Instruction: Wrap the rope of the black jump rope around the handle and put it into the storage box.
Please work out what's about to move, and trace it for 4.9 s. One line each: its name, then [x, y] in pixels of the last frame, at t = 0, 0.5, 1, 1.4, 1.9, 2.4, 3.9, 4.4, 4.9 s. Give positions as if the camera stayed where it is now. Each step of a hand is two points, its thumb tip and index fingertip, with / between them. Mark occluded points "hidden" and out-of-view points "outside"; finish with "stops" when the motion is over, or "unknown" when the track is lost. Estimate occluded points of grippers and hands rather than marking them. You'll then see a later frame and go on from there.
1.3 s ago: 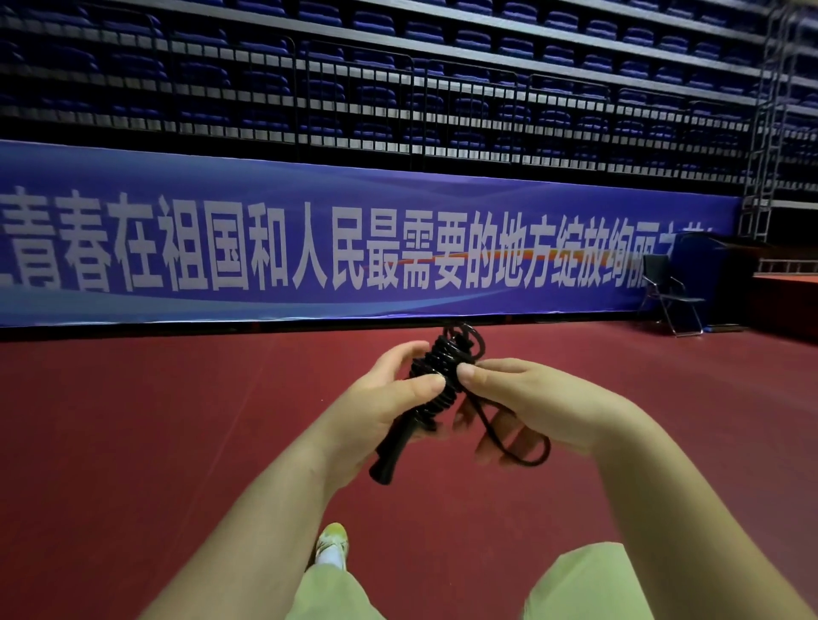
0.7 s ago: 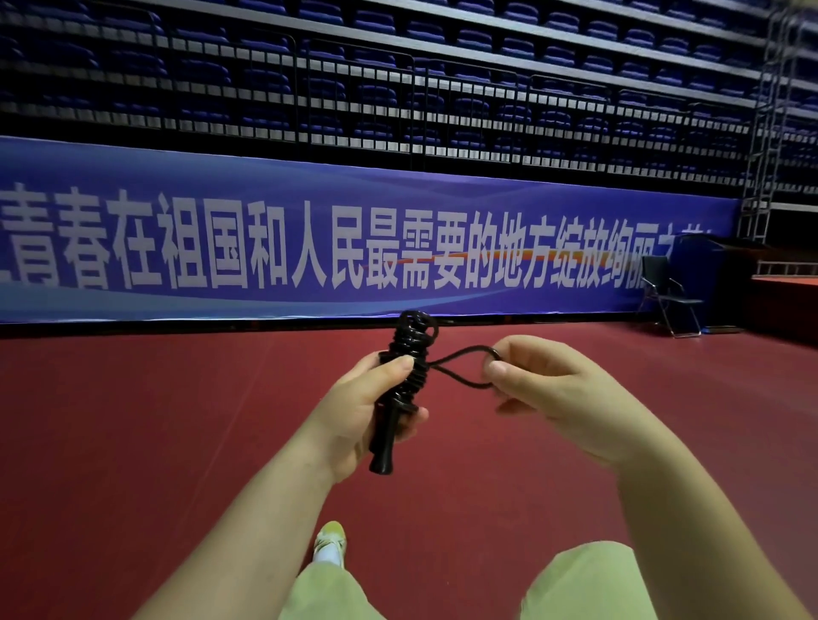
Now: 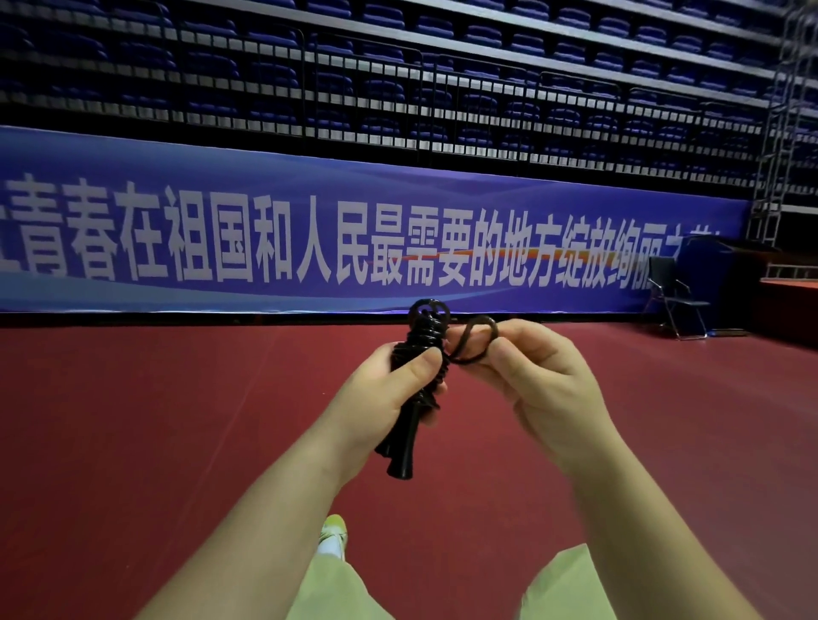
black jump rope: [419, 377] [429, 379] [436, 393] [449, 388] [454, 406] [476, 420] [434, 395] [465, 410] [553, 417]
left hand: [438, 351]/[441, 356] [436, 359]/[450, 361] [441, 376]/[455, 370] [458, 371]/[470, 377] [463, 391]/[476, 400] [484, 408]/[500, 408] [435, 360]/[476, 375] [484, 365]/[500, 391] [561, 383]/[573, 405]
right hand: [490, 332]/[461, 334] [495, 339]/[474, 334] [492, 341]/[468, 334] [502, 349]/[493, 318] [504, 386]/[476, 362] [497, 336]/[492, 348] [505, 338]/[492, 344] [502, 349]/[534, 361] [644, 372]/[606, 391]

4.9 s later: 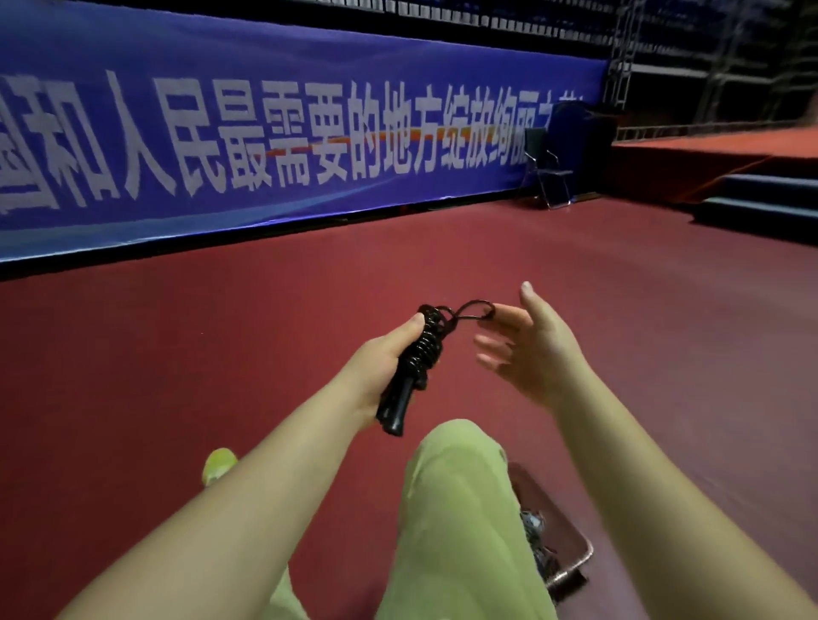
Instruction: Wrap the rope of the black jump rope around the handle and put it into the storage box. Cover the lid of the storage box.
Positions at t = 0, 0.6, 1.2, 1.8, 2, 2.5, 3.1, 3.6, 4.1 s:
black jump rope: [418, 358] [537, 441] [515, 509] [506, 509] [506, 509] [506, 509] [506, 509] hidden hidden
translucent storage box lid: hidden [507, 597] [507, 597] [507, 597] [497, 607] [493, 614] [515, 510] [515, 526] [522, 519]
left hand: [423, 316]/[440, 339] [537, 412]/[549, 434] [503, 490]/[490, 508] [496, 504]/[481, 527] [494, 503]/[480, 527] [490, 496]/[484, 522] [491, 478]/[481, 484] [494, 472]/[486, 470] [489, 468]/[484, 464]
right hand: [514, 283]/[476, 311] [541, 436]/[533, 436] [518, 508]/[526, 514] [482, 537]/[481, 556] [472, 556]/[476, 558] [477, 565]/[477, 567] [543, 479]/[540, 490] [565, 561]/[579, 555] [574, 563]/[588, 555]

